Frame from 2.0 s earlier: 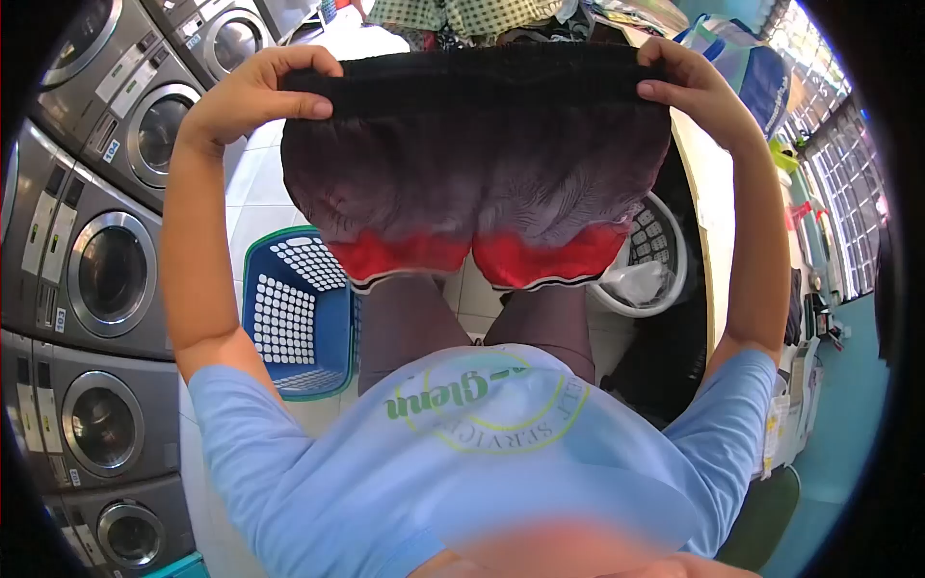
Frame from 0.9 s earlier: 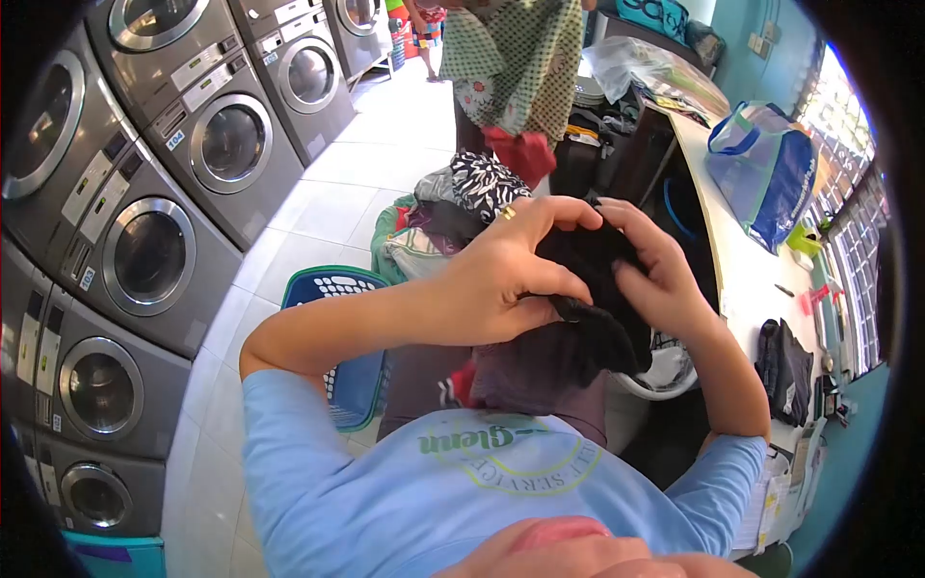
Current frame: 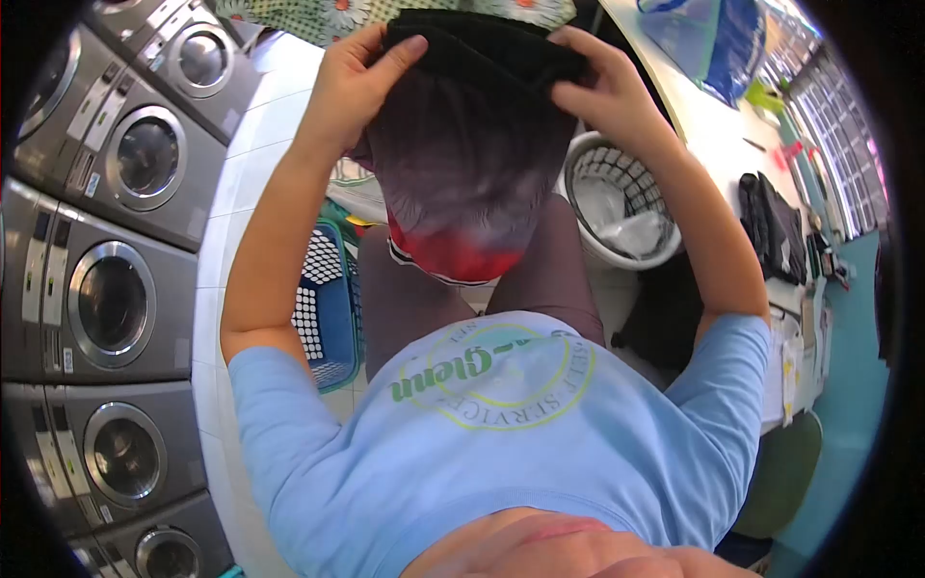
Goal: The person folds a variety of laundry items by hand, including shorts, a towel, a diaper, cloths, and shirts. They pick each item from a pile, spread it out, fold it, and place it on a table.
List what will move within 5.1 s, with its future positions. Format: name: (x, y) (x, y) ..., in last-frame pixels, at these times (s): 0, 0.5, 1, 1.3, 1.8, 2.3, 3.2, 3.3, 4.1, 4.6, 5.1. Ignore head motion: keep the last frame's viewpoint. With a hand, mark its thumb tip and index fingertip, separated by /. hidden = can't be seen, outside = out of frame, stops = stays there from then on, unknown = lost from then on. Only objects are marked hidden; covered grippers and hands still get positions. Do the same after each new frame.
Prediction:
gray and red shorts with black waistband: (470, 144) (566, 216) (557, 245) (554, 255) (547, 254) (564, 226) (800, 219) (771, 239) (762, 223) stops
dark navy folded garment: (781, 228) (781, 228) (781, 228) (781, 228) (786, 229) (779, 219) (838, 317) (837, 314) (816, 250) (839, 294) (797, 304)
black folded shorts: (754, 228) (754, 228) (754, 228) (754, 228) (754, 228) (745, 221) (725, 216) stops
left hand: (424, 45)/(429, 42) (503, 276)/(515, 254) (521, 203)/(521, 196) (523, 236)/(505, 237) (509, 242)/(512, 252) (540, 195)/(544, 189) (794, 192)/(794, 196) (760, 221)/(754, 212) (657, 231)/(657, 233) (428, 175)/(420, 171) (375, 153)/(377, 147)
right hand: (558, 94)/(542, 56) (646, 285)/(637, 271) (597, 210)/(583, 184) (584, 209)/(582, 188) (756, 205)/(770, 209) (767, 200)/(768, 204) (863, 334)/(857, 324) (862, 331)/(857, 320) (861, 249)/(852, 248) (851, 278)/(848, 285) (747, 199)/(730, 152)

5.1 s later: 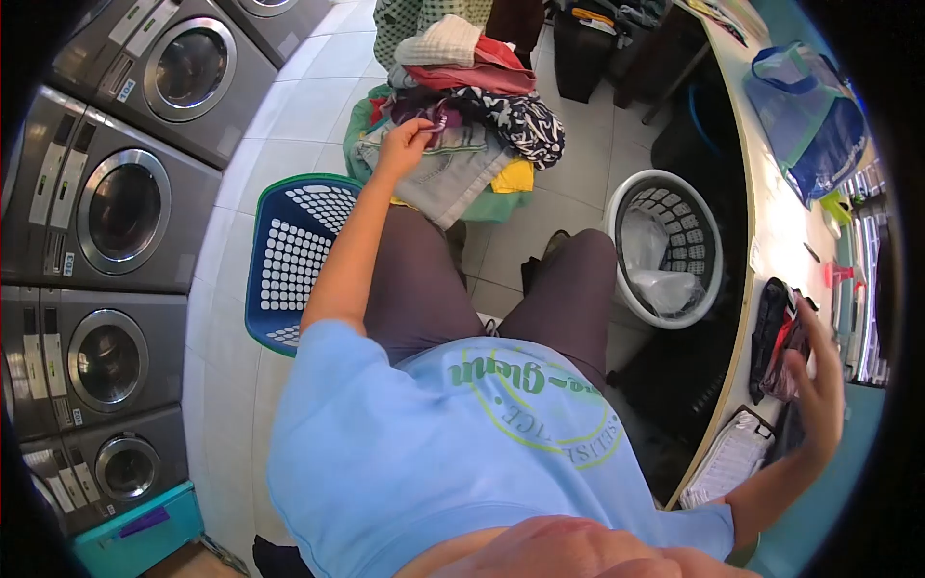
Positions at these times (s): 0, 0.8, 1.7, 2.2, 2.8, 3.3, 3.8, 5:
purple shorts with white stripes: (426, 118) (453, 252) (498, 253) (483, 275) (530, 157) (531, 278) (554, 258) (782, 198)
left hand: (428, 135)/(432, 129) (429, 241)/(423, 205) (457, 256)/(461, 235) (440, 237)/(503, 247) (471, 177)/(480, 146) (487, 256)/(487, 247) (472, 215)/(461, 205) (463, 293)/(466, 271)
right hand: (791, 359)/(801, 303) (489, 203)/(456, 216) (563, 205)/(521, 203) (587, 210)/(556, 199) (580, 191)/(594, 166) (613, 231)/(604, 231) (614, 233)/(624, 218) (834, 192)/(834, 162)

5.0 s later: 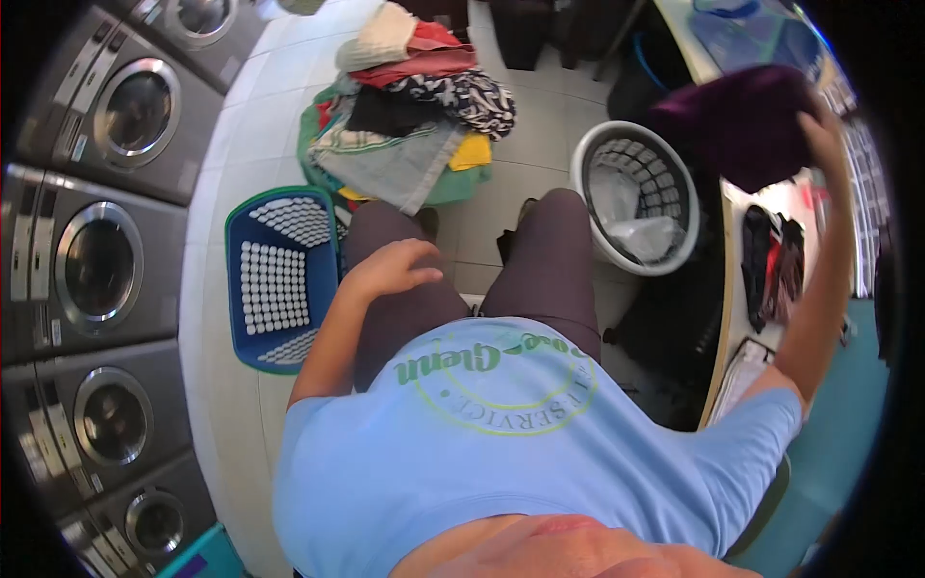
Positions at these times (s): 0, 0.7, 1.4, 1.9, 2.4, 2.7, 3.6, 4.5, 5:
purple shorts with white stripes: (744, 123) (765, 167) stops
white towel with green checks: (354, 140) (356, 139) (334, 155) (294, 230) (408, 213) (404, 181) (445, 217) (521, 198) (498, 201)
left hand: (437, 275)/(436, 253) (361, 143)/(360, 139) (330, 126)/(322, 125) (231, 195)/(214, 159) (435, 160)/(438, 131) (318, 89)/(318, 87) (440, 181)/(456, 190) (494, 226)/(490, 200) (453, 200)/(452, 179)
right hand: (797, 108)/(792, 79) (661, 148)/(645, 119) (380, 186)/(371, 105) (403, 193)/(385, 181) (465, 170)/(463, 155) (502, 181)/(506, 168) (461, 194)/(462, 173) (527, 138)/(513, 108) (525, 156)/(496, 137)

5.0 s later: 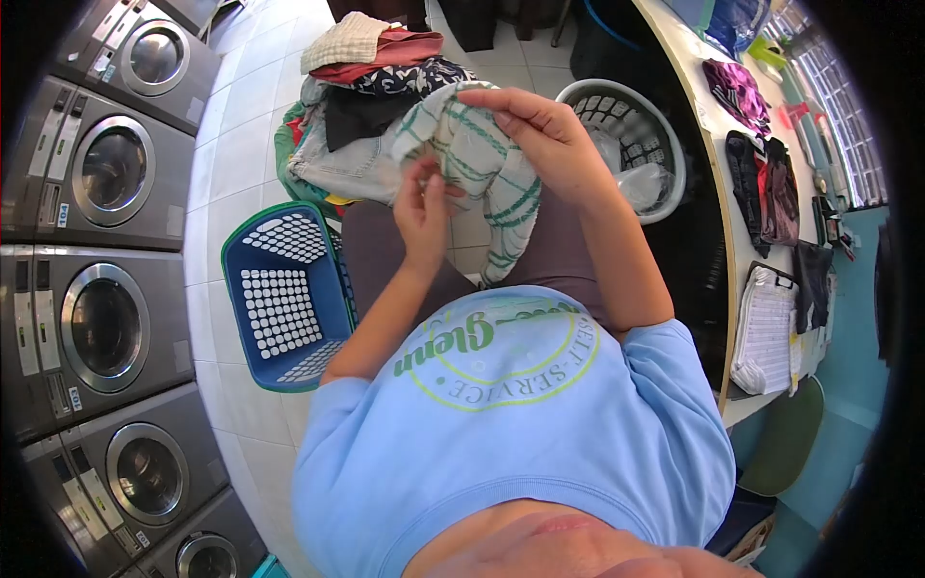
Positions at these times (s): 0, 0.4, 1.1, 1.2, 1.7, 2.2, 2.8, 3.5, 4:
white towel with green checks: (480, 159) (458, 156) (536, 174) (565, 155) (621, 168) (629, 158) (635, 153) (578, 234) (562, 223)
left hand: (438, 178)/(433, 158) (340, 178)/(359, 156) (444, 206)/(428, 207) (432, 182)/(424, 177) (570, 201)/(574, 154) (530, 192)/(521, 178) (466, 79)/(453, 82) (496, 271)/(499, 260) (513, 229)/(495, 207)
right hand: (497, 116)/(466, 104) (501, 142)/(461, 108) (635, 108)/(612, 95) (647, 113)/(622, 100) (679, 127)/(643, 90) (711, 114)/(702, 112) (721, 142)/(714, 143) (652, 263)/(639, 251) (602, 209)/(597, 211)

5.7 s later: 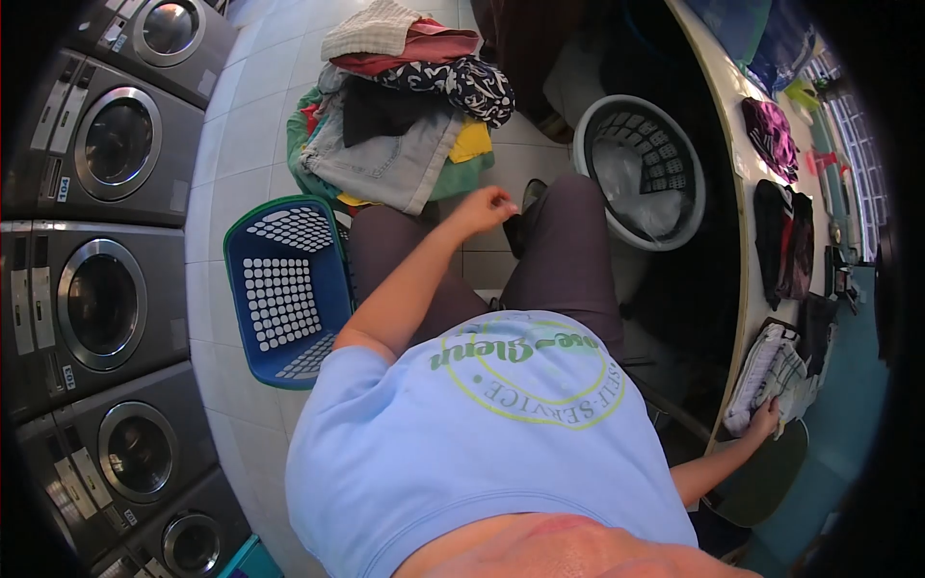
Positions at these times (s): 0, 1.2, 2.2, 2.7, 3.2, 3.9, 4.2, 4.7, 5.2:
cream cloth with tan spots: (370, 30) (525, 200) (589, 233) (576, 225) (591, 233) (643, 257) (665, 272) (617, 272) (606, 249)
left hand: (513, 209)/(505, 198) (561, 140)/(587, 125) (530, 218)/(536, 216) (528, 220)/(529, 223) (544, 243)/(537, 214) (573, 231)/(584, 188) (593, 189)/(612, 180) (541, 287)/(549, 279) (528, 223)/(519, 220)
right hand: (766, 399)/(773, 397) (649, 222)/(676, 175) (635, 230)/(632, 223) (613, 218)/(608, 221) (610, 228)/(613, 218) (626, 240)/(630, 226) (652, 237)/(659, 217) (639, 300)/(634, 291) (623, 235)/(631, 226)

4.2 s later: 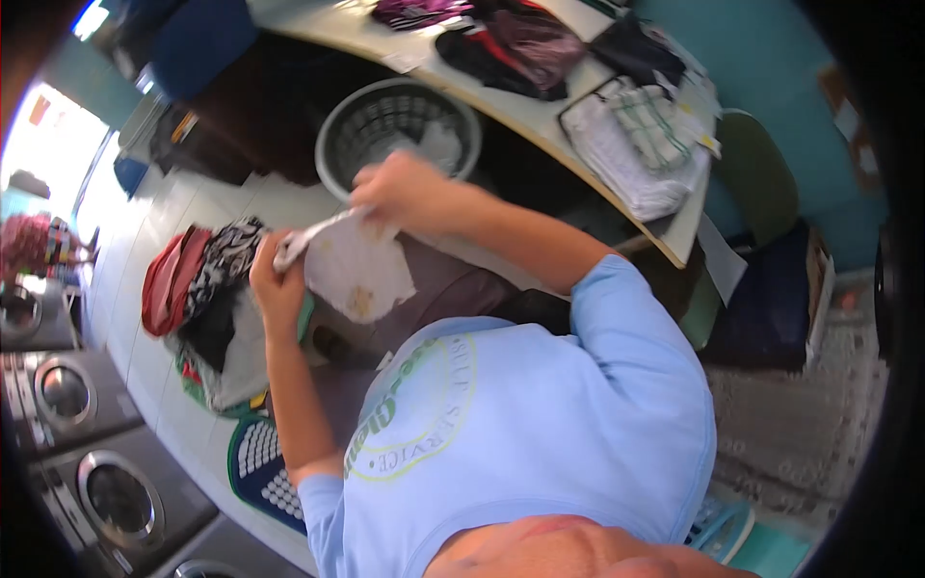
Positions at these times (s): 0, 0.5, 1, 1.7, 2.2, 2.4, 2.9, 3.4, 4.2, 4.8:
cream cloth with tan spots: (354, 264) (377, 279) (378, 259) (636, 124) (636, 124) (636, 124) (636, 124) (636, 124) hidden hidden
white cloth with yellow prints: (698, 127) (698, 127) (698, 127) (698, 127) (693, 124) (713, 105) (729, 89) (652, 127) (647, 123) (578, 135)
red garment: (173, 277) (173, 277) (173, 277) (173, 277) (173, 277) (173, 277) (173, 277) (173, 277) (173, 277) (203, 288)
left hand: (301, 258)/(299, 239) (381, 330)/(378, 320) (349, 291)/(348, 291) (362, 315)/(361, 316) (364, 321)/(361, 320) (365, 321)/(361, 320) (366, 324)/(362, 322) (369, 324)/(363, 320) (210, 284)/(206, 283) (249, 304)/(251, 300)
right hand: (369, 225)/(353, 210) (439, 255)/(431, 254) (390, 226)/(392, 210) (688, 90)/(698, 92) (697, 131)/(711, 145) (730, 100)/(739, 108) (760, 25)/(756, 19) (674, 108)/(683, 107) (611, 126)/(622, 98) (420, 182)/(404, 155)

